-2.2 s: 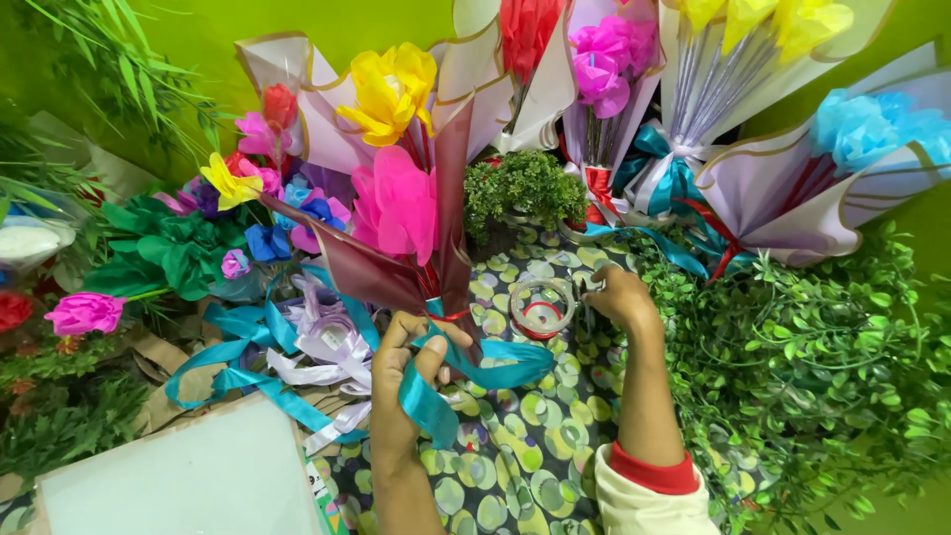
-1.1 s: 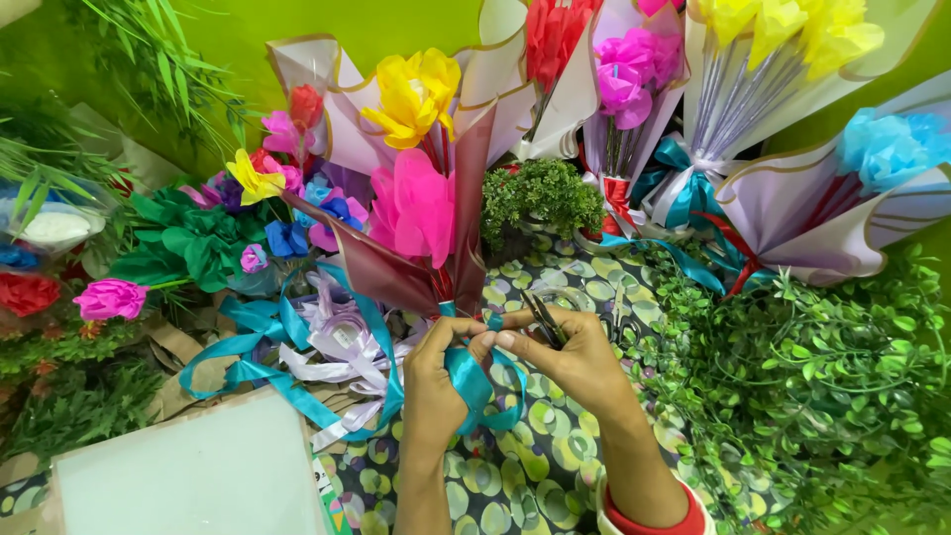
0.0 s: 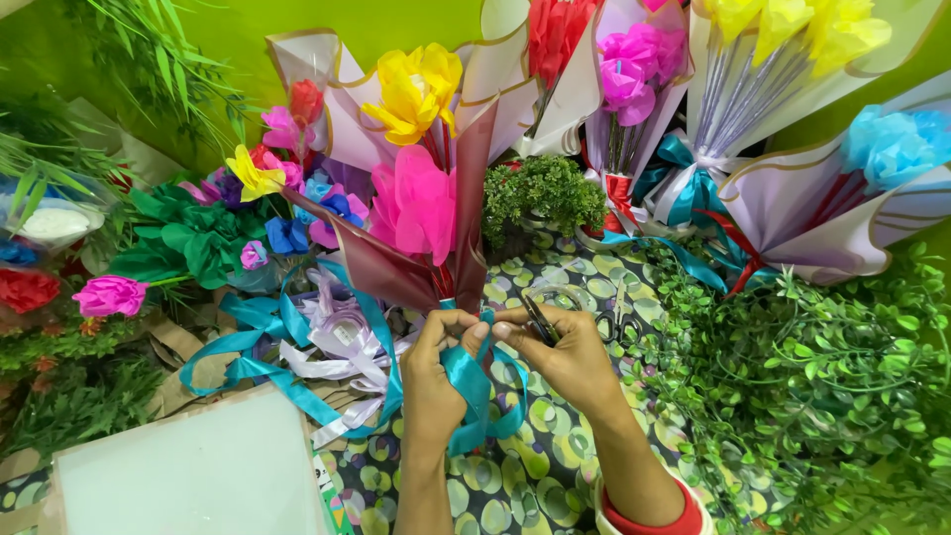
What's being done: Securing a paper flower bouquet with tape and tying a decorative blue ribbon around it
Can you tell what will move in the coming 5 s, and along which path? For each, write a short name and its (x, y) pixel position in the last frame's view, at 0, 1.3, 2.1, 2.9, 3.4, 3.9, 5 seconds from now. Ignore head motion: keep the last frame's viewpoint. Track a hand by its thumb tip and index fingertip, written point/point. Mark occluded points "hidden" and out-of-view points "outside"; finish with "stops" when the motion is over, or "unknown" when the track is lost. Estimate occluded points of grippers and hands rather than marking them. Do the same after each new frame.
small black thread snips: (538, 320) (531, 320) (520, 340) (514, 341) (514, 339) (508, 341) (521, 320)
left hand: (482, 326)/(478, 327) (480, 324)/(481, 328) (486, 341)/(485, 338) (488, 346)/(487, 346) (485, 345)/(484, 348) (489, 353)/(483, 355) (481, 340)/(481, 345)
right hand: (496, 331)/(491, 319) (492, 326)/(489, 324) (503, 346)/(506, 361) (499, 348)/(521, 369) (496, 347)/(523, 369) (494, 351)/(536, 365) (509, 327)/(522, 355)

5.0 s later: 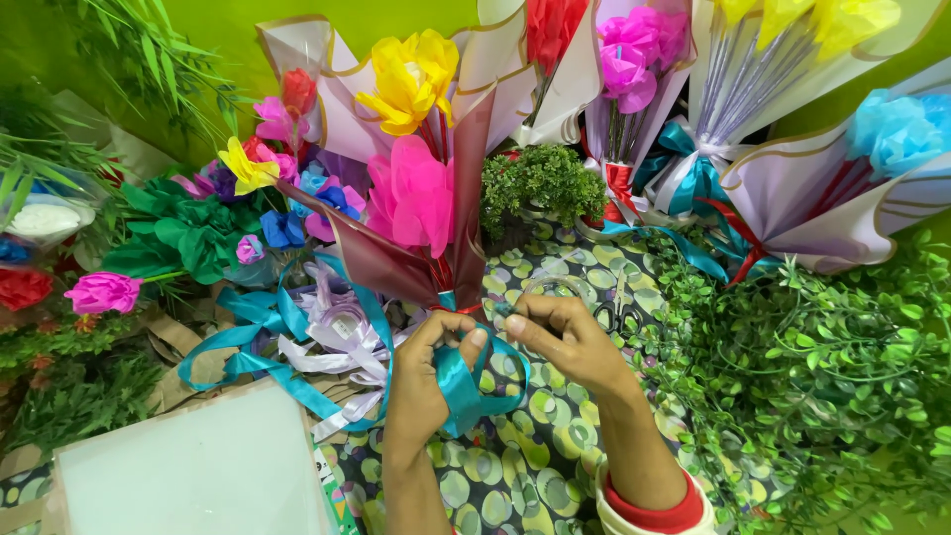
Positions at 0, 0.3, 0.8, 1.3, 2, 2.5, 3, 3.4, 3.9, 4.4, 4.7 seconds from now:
teal blue satin ribbon length: (462, 382) (462, 375) (462, 365) (443, 381) (437, 376) (496, 315) (481, 304) (471, 326) (492, 324) (386, 232) (410, 172)
small black thread snips: (519, 314) (534, 304) (519, 306) (507, 350) (480, 357) (556, 272) (519, 307) (535, 292) (547, 278) (587, 262) (592, 270)
left hand: (478, 334)/(478, 338) (468, 323)/(470, 327) (432, 305)/(438, 284) (359, 312)/(367, 289) (411, 300)/(386, 269) (476, 315)/(484, 316) (460, 306)/(469, 306) (437, 300)/(447, 300) (483, 325)/(487, 329) (365, 244)/(368, 241) (391, 159)/(394, 161)
right hand: (506, 320)/(519, 348) (511, 310)/(518, 252) (488, 330)/(487, 320) (482, 387)/(489, 387) (446, 389)/(451, 387) (517, 277)/(522, 283) (480, 311)/(484, 302) (507, 287)/(495, 279) (509, 288)/(501, 279) (579, 278)/(581, 267) (588, 299)/(602, 286)

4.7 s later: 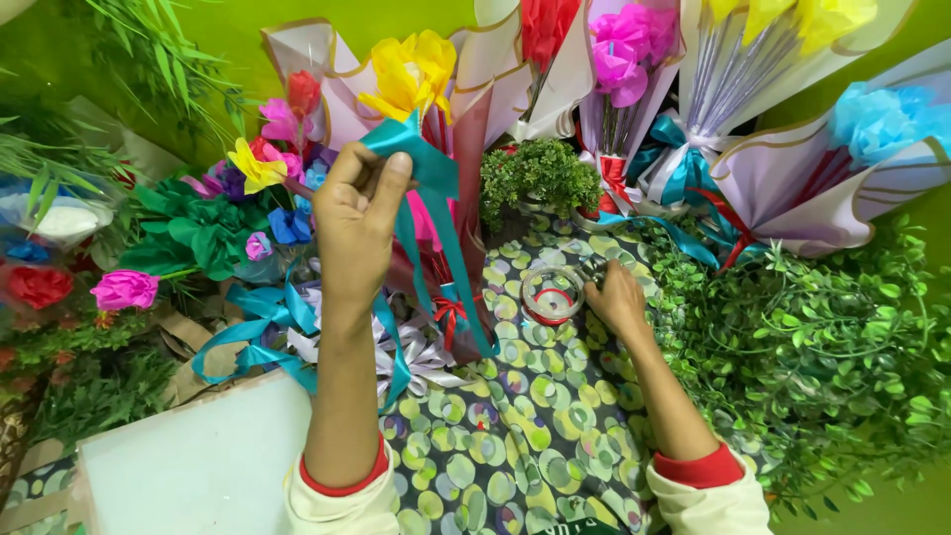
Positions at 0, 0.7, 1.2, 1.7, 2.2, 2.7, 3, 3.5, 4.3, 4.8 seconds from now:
teal blue satin ribbon length: (421, 171) (406, 159) (428, 128) (389, 126) (424, 153) (419, 226) (531, 176) (438, 267) (431, 258) (439, 254)
small black thread snips: (591, 261) (606, 284) stops
left hand: (403, 159)/(405, 161) (383, 148)/(386, 150) (405, 102)/(408, 102) (354, 101)/(359, 106) (399, 139)/(402, 137) (398, 229)/(391, 242) (535, 197)/(528, 194) (470, 327)/(451, 331) (388, 270)/(410, 255) (400, 258)/(424, 250)
right hand: (587, 288)/(599, 275) (499, 288)/(503, 271) (468, 268)/(477, 255) (488, 280)/(484, 276) (478, 279)/(471, 245) (523, 243)/(525, 234) (466, 285)/(447, 264) (514, 383)/(503, 358) (491, 257)/(488, 252) (460, 270)/(458, 267)

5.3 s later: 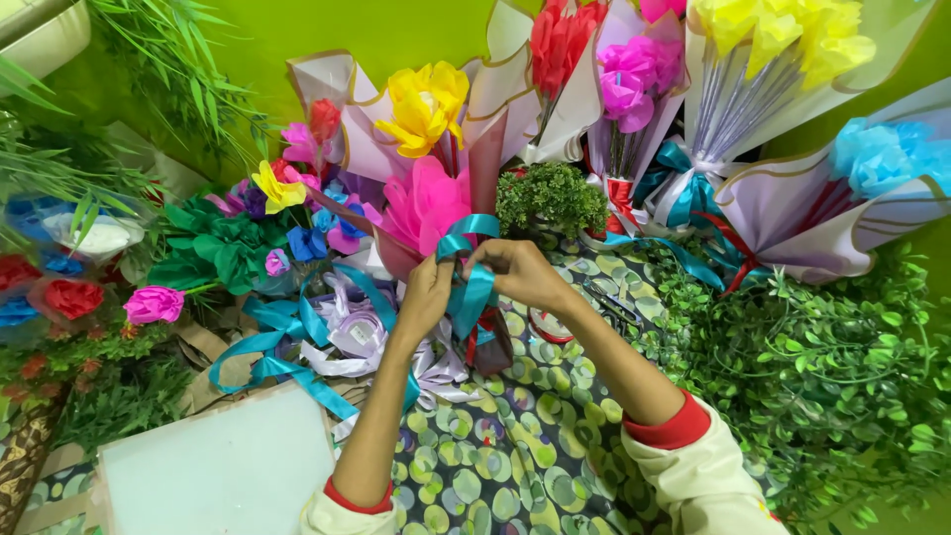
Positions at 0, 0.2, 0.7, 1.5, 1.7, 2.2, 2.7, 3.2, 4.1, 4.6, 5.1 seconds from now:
pink paper flower bouquet in maroon wrap: (440, 245) (444, 243) (448, 253) (463, 293) (461, 293) (460, 297) (452, 299) (451, 303) (469, 286) stops
teal blue satin ribbon length: (470, 275) (482, 267) (467, 267) (473, 271) (471, 270) (470, 273) (479, 254) (476, 264) (496, 306) stops
left hand: (445, 254)/(456, 274) (460, 256)/(473, 262) (465, 262)/(474, 268) (463, 265)/(468, 286) (460, 266)/(466, 286) (462, 245)/(477, 251) (504, 279)/(499, 280) (478, 279)/(472, 273) (477, 340)/(487, 329) (466, 294)/(478, 322) (435, 310)/(444, 305)
right hand: (473, 275)/(461, 266) (462, 250)/(460, 239) (448, 335)/(513, 267) (477, 296)/(484, 273) (475, 290)/(484, 271) (477, 301)/(463, 269) (473, 290)/(473, 296) (484, 276)/(480, 264) (502, 270)/(493, 264) (484, 301)/(489, 310) (514, 281)/(508, 285)

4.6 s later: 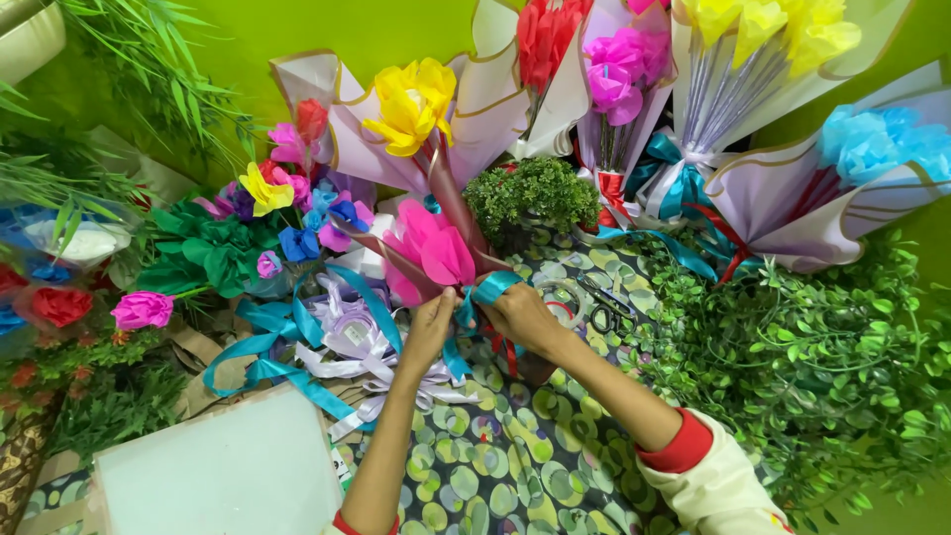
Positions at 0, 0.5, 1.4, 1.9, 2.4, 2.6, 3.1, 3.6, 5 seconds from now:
teal blue satin ribbon length: (473, 302) (479, 304) (475, 331) (489, 323) (470, 342) (469, 329) (468, 317) (463, 317) (482, 311)
left hand: (456, 291)/(469, 318) (426, 307)/(435, 302) (400, 331)/(409, 336) (428, 363)/(429, 349) (493, 355)/(482, 354) (501, 331)/(478, 331) (490, 344)/(464, 337) (429, 320)/(443, 337) (427, 304)/(445, 314)
right hand: (474, 297)/(479, 306) (503, 277)/(498, 281) (524, 268)/(516, 279) (499, 293)/(510, 288) (493, 335)/(496, 319) (489, 339)/(486, 317) (483, 323)/(495, 328) (489, 324)/(504, 321) (538, 288)/(550, 265)

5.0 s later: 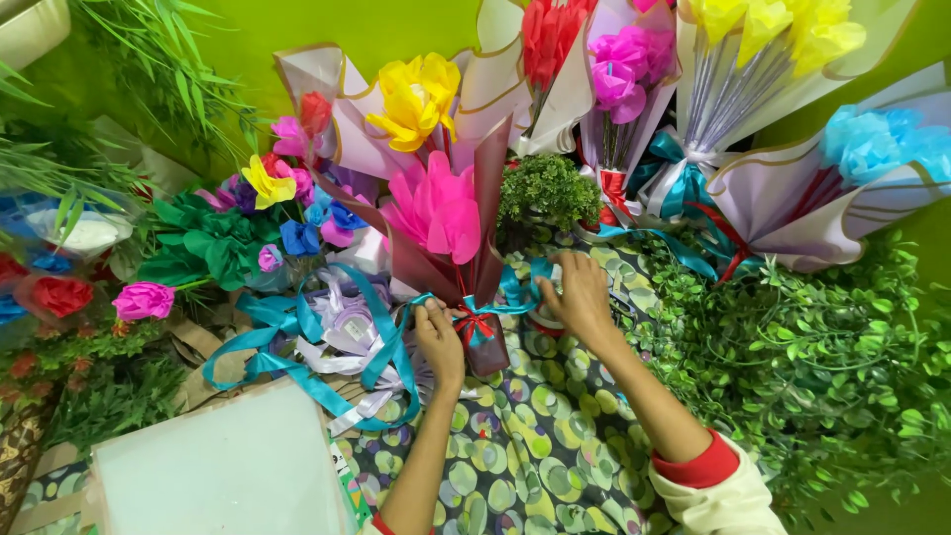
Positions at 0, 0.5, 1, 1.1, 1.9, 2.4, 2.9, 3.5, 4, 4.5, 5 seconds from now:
pink paper flower bouquet in maroon wrap: (450, 257) (445, 266) (448, 266) (447, 269) (448, 270) (451, 270) (448, 271) stops
teal blue satin ribbon length: (483, 308) (466, 306) (465, 316) (465, 317) (476, 315) (487, 306) (480, 296) (478, 287) (495, 302) stops
left hand: (429, 300)/(447, 309) (438, 298)/(453, 310) (449, 328)/(453, 365) (443, 320)/(444, 339) (468, 324)/(464, 337) (450, 292)/(464, 311) (469, 297)/(479, 292) (472, 299)/(471, 274) stops
right hand: (539, 285)/(552, 262) (479, 301)/(481, 317) (488, 277)/(478, 289) (484, 280)/(476, 290) (486, 281)/(478, 291) (505, 264)/(495, 269) (487, 279)/(479, 272) (483, 282)/(481, 270) (507, 278)/(513, 297) (517, 316)/(517, 305) (513, 314)/(520, 321)

